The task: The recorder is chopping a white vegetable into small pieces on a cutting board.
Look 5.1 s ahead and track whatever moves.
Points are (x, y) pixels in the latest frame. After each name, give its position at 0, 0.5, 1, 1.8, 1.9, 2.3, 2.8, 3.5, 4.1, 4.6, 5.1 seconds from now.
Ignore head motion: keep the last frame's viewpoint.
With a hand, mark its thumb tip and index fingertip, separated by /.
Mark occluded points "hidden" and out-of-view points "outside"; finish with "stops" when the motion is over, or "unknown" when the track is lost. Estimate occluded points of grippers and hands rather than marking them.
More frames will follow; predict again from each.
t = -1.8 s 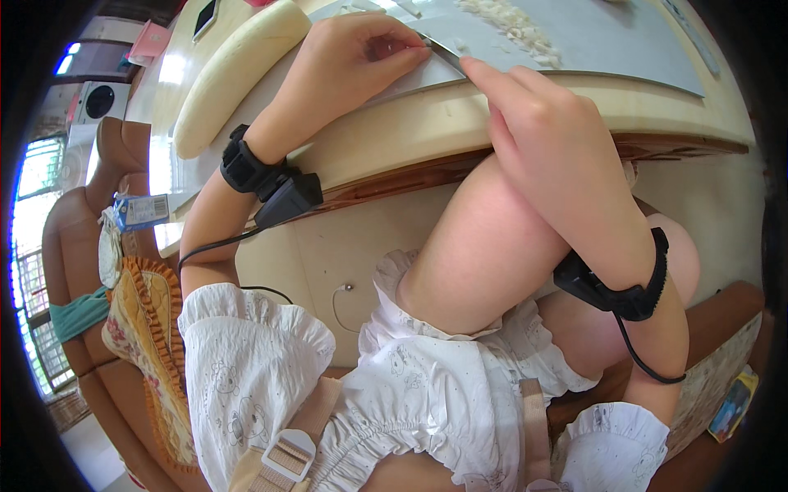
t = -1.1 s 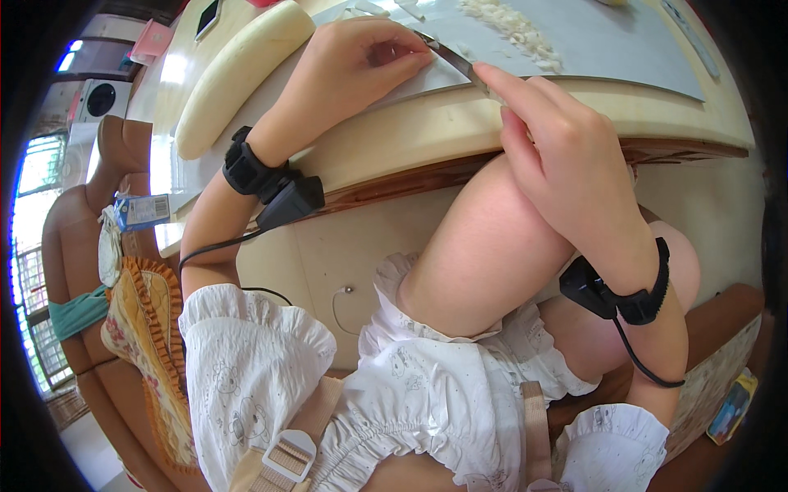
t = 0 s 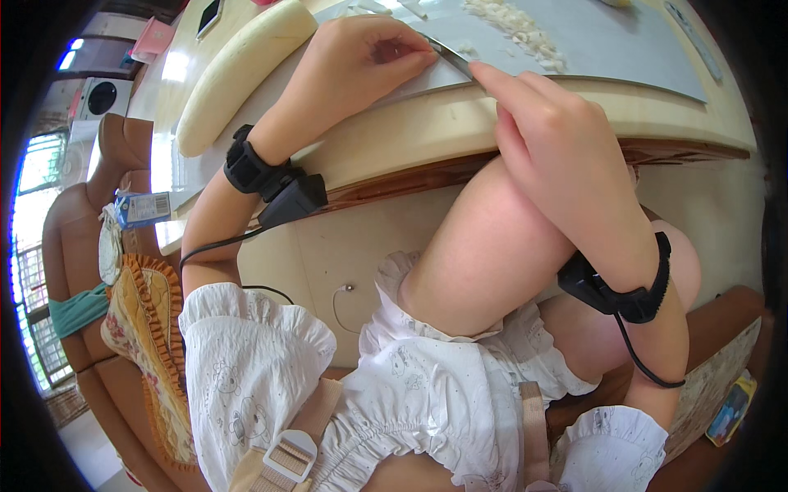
small paring knife: (469, 70) (477, 81) (483, 78) (468, 74) (467, 74) (481, 72) (475, 79) (476, 81) (482, 79) (482, 92) (521, 77)
right hand: (513, 113)/(483, 71) (518, 118)/(484, 73) (518, 116)/(494, 72) (512, 118)/(483, 74) (511, 119)/(481, 73) (513, 107)/(484, 56) (515, 113)/(480, 64) (515, 114)/(480, 64) (528, 125)/(495, 77) (518, 132)/(487, 85) (548, 101)/(520, 61)

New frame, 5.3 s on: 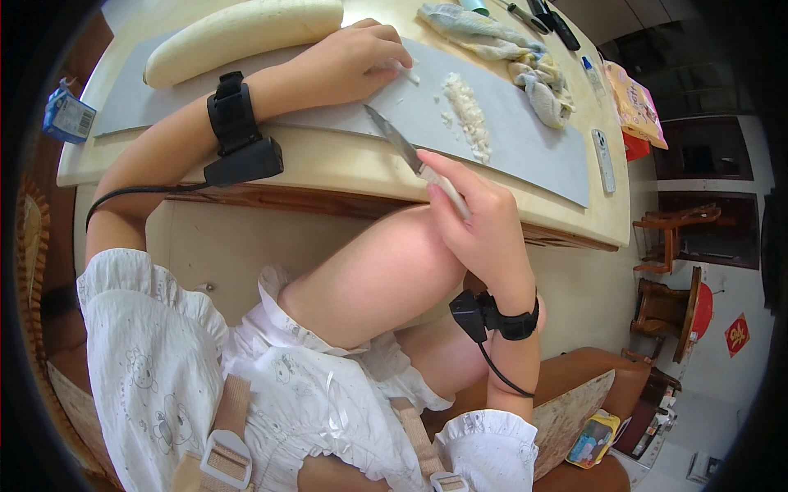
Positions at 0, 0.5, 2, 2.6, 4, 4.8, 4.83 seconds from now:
small paring knife: (421, 169) (441, 160) (467, 148) (448, 163) (439, 148) stops
thin white vegetable strip: (408, 73) (404, 75) (416, 114) stops
left hand: (392, 72)/(407, 64) (392, 73)/(397, 68) (398, 111)/(402, 104) stops
right hand: (433, 189)/(424, 153) (453, 182)/(446, 144) (473, 170)/(472, 136) (455, 188)/(451, 151) (450, 181)/(443, 140) stops

